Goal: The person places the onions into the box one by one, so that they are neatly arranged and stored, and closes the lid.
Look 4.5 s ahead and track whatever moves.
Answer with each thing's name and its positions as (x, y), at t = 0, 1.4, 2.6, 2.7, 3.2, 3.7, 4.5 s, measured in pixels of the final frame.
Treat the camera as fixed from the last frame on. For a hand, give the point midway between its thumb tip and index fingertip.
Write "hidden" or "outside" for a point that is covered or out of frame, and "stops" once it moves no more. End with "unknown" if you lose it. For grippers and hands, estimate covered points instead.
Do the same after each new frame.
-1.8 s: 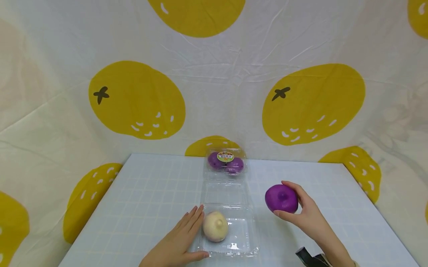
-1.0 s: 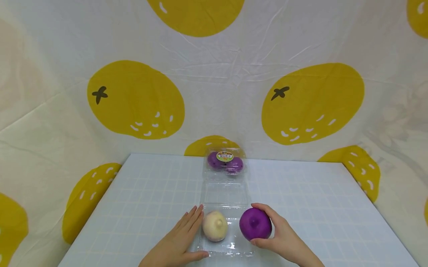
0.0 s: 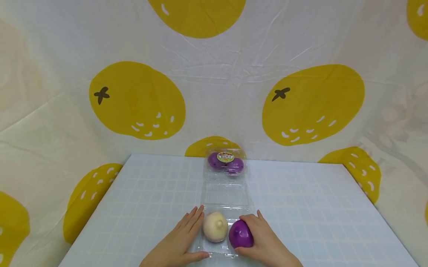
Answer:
right hand: (235, 238) (246, 208) (250, 202) (250, 202) (250, 199) (250, 204) (250, 203)

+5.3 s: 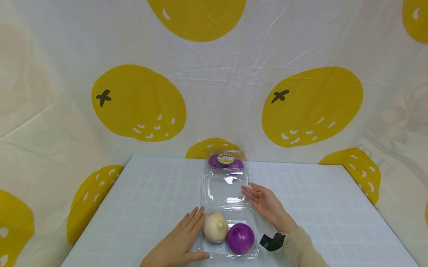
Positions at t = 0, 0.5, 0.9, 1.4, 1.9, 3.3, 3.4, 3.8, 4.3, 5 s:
purple onion: (240, 238) (240, 238) (240, 238) (240, 238) (240, 238) (240, 238) (240, 238) (240, 238) (240, 238) (239, 229)
clear plastic clamshell box without label: (228, 217) (229, 213) (229, 215) (230, 222) (229, 226) stops
left hand: (205, 236) (207, 235) (206, 235) (204, 229) (195, 219) (199, 240) (199, 241) (200, 255) (205, 260) (206, 255)
right hand: (252, 186) (255, 168) (259, 168) (260, 186) (257, 203) (258, 227) (257, 229) (256, 235) (256, 257) (255, 254)

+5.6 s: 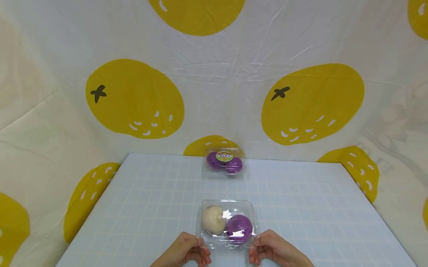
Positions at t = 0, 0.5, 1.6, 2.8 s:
purple onion: (239, 229) (238, 229) (237, 217) (236, 205)
clear plastic clamshell box without label: (227, 225) (227, 224) (227, 213) (226, 201)
white onion: (214, 220) (213, 220) (214, 209) (213, 197)
left hand: (204, 252) (203, 252) (205, 237) (205, 223)
right hand: (254, 252) (253, 253) (251, 238) (247, 223)

